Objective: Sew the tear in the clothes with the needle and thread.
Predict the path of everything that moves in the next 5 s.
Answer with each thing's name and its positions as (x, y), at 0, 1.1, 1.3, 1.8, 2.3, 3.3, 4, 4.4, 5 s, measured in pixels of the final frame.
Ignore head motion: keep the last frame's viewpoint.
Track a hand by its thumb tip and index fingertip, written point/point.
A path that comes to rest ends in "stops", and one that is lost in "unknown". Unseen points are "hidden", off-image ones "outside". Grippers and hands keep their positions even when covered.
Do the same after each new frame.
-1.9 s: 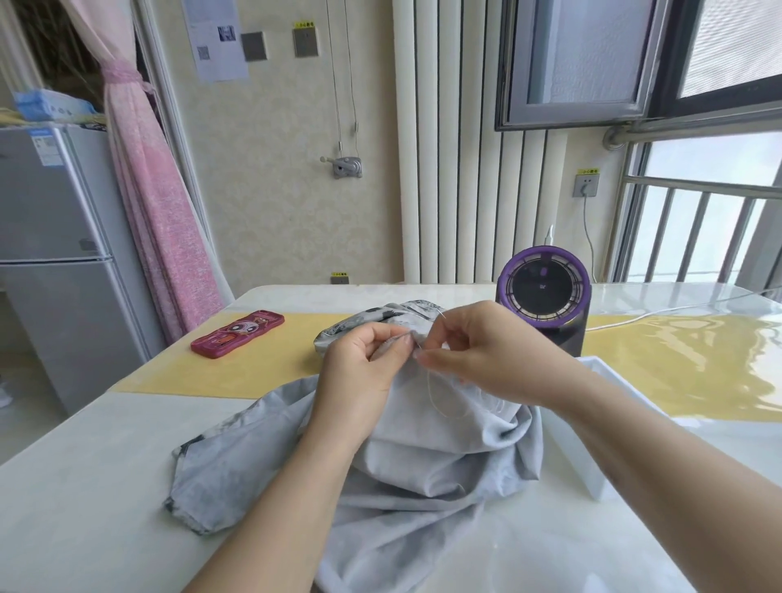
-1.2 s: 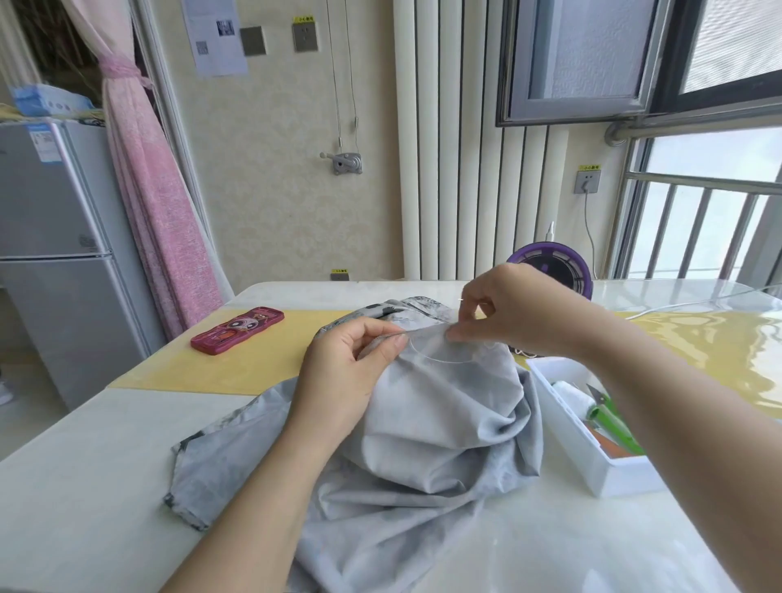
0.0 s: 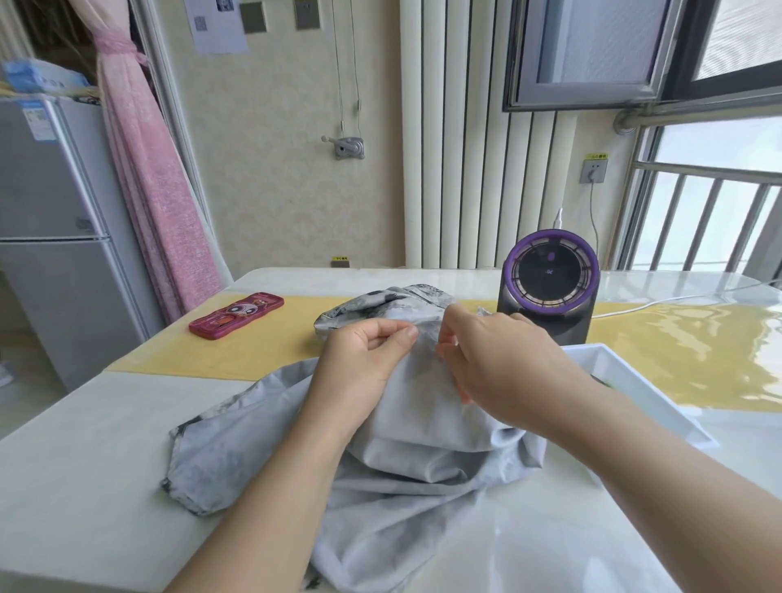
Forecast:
sewing needle with white thread: (433, 335) (433, 331) (424, 328) (416, 326) (418, 306) (496, 205) (514, 198) (437, 256) (457, 340)
left hand: (417, 327)/(421, 328) (425, 331)/(438, 331) (422, 325)/(434, 325) (420, 321)/(425, 325) (429, 323)/(439, 317) (432, 315)/(430, 313) (436, 311)/(434, 308) (434, 312)/(434, 309) (447, 354)/(455, 355)
right hand: (436, 330)/(444, 334) (445, 336)/(443, 339) (429, 327)/(432, 326) (417, 329)/(413, 333) (411, 312)/(420, 330) (480, 221)/(491, 231) (505, 218)/(505, 221) (446, 259)/(449, 270) (475, 328)/(466, 333)

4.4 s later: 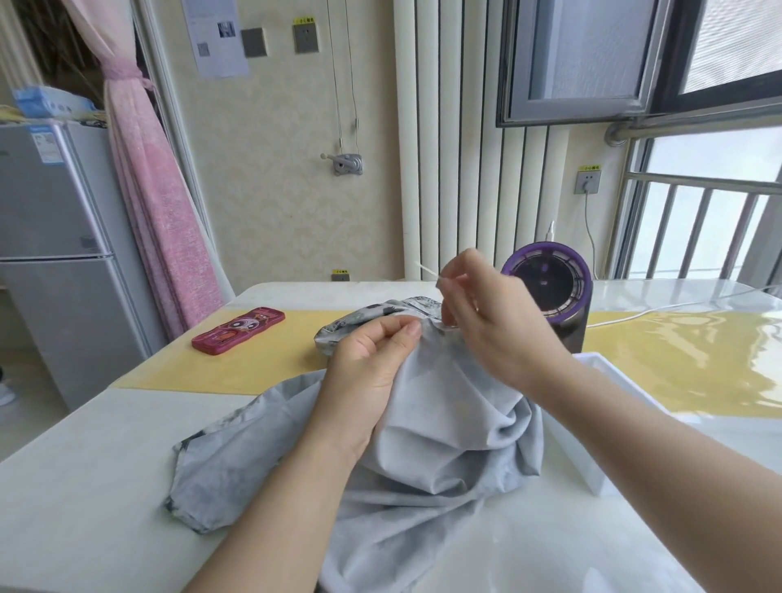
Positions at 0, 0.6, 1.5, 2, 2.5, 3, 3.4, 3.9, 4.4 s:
sewing needle with white thread: (430, 271) (452, 351) (447, 360) (446, 361) (432, 353) (445, 320) (479, 242) (425, 356) (450, 382)
left hand: (429, 325)/(429, 322) (443, 365)/(451, 366) (437, 366)/(443, 370) (440, 375)/(445, 374) (434, 360)/(438, 359) (419, 354)/(424, 358) (413, 351)/(419, 356) (419, 350)/(421, 352) (413, 345)/(417, 350)
right hand: (439, 274)/(442, 285) (469, 340)/(461, 344) (470, 353)/(453, 360) (465, 360)/(451, 364) (447, 359)/(438, 352) (440, 327)/(452, 332) (469, 260)/(476, 260) (422, 363)/(434, 372) (449, 408)/(462, 419)

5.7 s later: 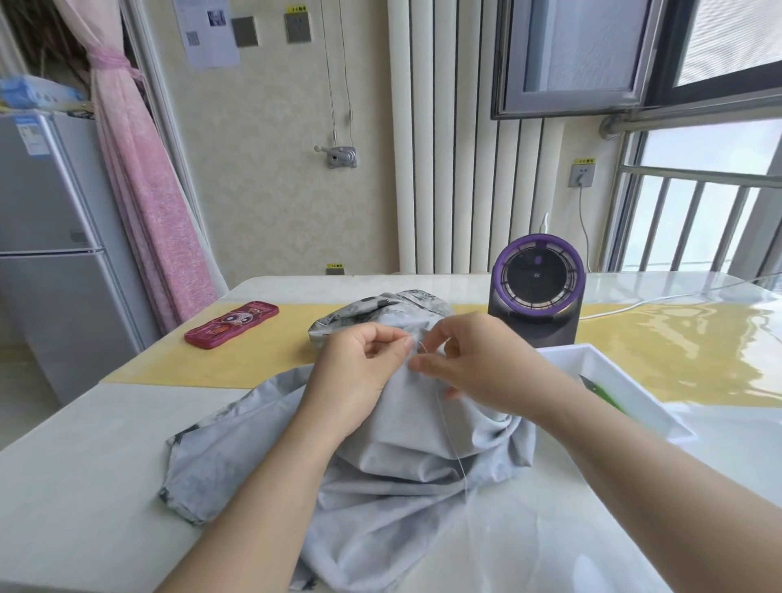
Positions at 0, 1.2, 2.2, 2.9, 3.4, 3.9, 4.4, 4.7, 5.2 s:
sewing needle with white thread: (419, 345) (465, 314) (444, 319) (447, 328) (419, 347) (423, 346) (419, 354) (420, 355) (408, 341)
left hand: (412, 337)/(415, 339) (400, 341)/(400, 332) (406, 351)/(407, 361) (417, 349)/(422, 355) (415, 346)/(418, 350) (411, 344)/(415, 349) (407, 345)/(411, 351) (409, 345)/(413, 351) (401, 332)/(407, 336)
right hand: (406, 355)/(423, 361) (468, 322)/(469, 324) (449, 343)/(450, 345) (453, 342)/(449, 341) (434, 332)/(422, 349) (436, 347)/(433, 356) (429, 347)/(426, 359) (429, 345)/(425, 355) (415, 344)/(415, 338)

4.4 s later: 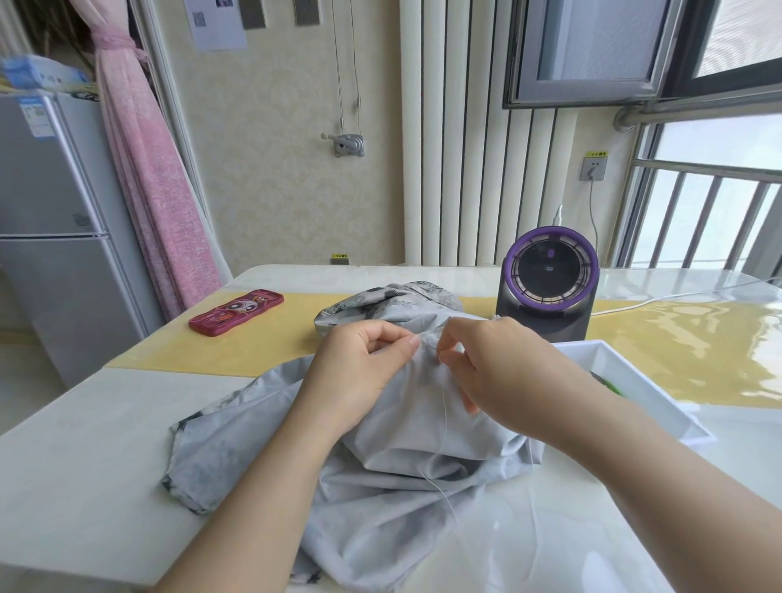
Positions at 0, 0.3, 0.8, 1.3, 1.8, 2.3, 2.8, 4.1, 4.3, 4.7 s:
sewing needle with white thread: (430, 346) (430, 347) (419, 333) (411, 332) (416, 311) (436, 286) (461, 244) (442, 265) (438, 287) (451, 332)
left hand: (418, 336)/(421, 342) (419, 337)/(423, 342) (411, 323)/(418, 327) (409, 316)/(415, 320) (407, 320)/(414, 322) (413, 325)/(419, 325) (407, 319)/(414, 320) (414, 310)/(422, 313) (422, 324)/(429, 330) (442, 357)/(447, 357)
right hand: (440, 339)/(436, 351) (441, 337)/(436, 347) (426, 335)/(427, 329) (413, 368)/(406, 361) (432, 320)/(429, 323) (424, 285)/(424, 311) (456, 255)/(463, 280) (443, 262)/(452, 282) (441, 290)/(449, 299) (459, 329)/(461, 336)

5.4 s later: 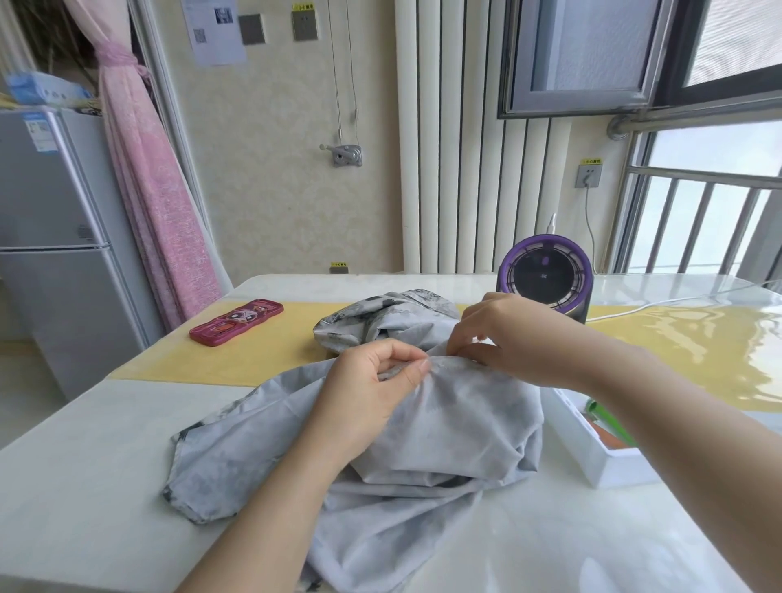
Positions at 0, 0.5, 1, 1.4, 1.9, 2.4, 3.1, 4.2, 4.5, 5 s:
sewing needle with white thread: (439, 347) (434, 351) (432, 350) (426, 346) (422, 331) (445, 277) (446, 292) (479, 264) (458, 298) (452, 296)
left hand: (430, 361)/(434, 360) (429, 362)/(432, 359) (428, 364)/(434, 359) (424, 361)/(434, 356) (428, 341)/(436, 337) (413, 337)/(418, 335) (408, 341)/(415, 339) (404, 343)/(411, 342) (410, 342)/(415, 340) (388, 321)/(390, 323)
right hand: (456, 345)/(438, 356) (454, 350)/(434, 362) (445, 346)/(428, 356) (436, 352)/(418, 357) (425, 337)/(430, 343) (443, 301)/(455, 298) (438, 293)/(456, 311) (449, 294)/(481, 299) (430, 329)/(436, 325) (439, 317)/(473, 327)

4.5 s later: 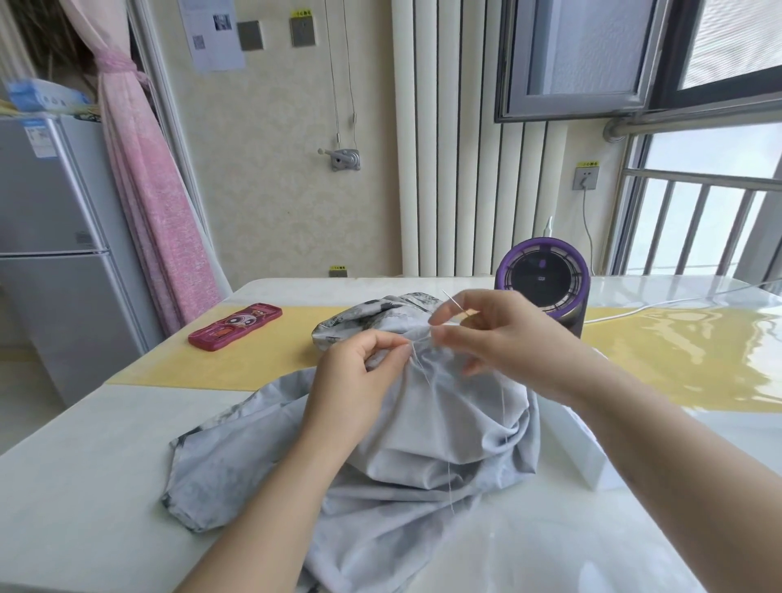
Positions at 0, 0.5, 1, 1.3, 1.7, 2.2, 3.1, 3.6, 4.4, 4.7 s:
light grey garment: (387, 437) (386, 433) (388, 429) (396, 399) (404, 411) (405, 408) stops
sewing needle with white thread: (455, 302) (449, 299) (459, 290) (458, 257) (467, 280) (436, 291) (450, 295) (457, 290) (459, 297) (460, 297)
left hand: (408, 346)/(413, 344) (386, 325)/(388, 327) (384, 332)/(382, 333) (385, 276)/(383, 285) (406, 323)/(407, 328) (406, 307)/(406, 321) (430, 313)/(425, 304) (438, 314)/(437, 314) (437, 309)/(438, 320) (445, 311)/(443, 318)
right hand: (427, 333)/(433, 329) (436, 321)/(470, 330) (442, 303)/(472, 311) (447, 264)/(473, 272) (466, 299)/(464, 288) (434, 308)/(437, 310) (450, 312)/(447, 309) (457, 309)/(460, 306) (451, 321)/(461, 321) (451, 323)/(463, 324)

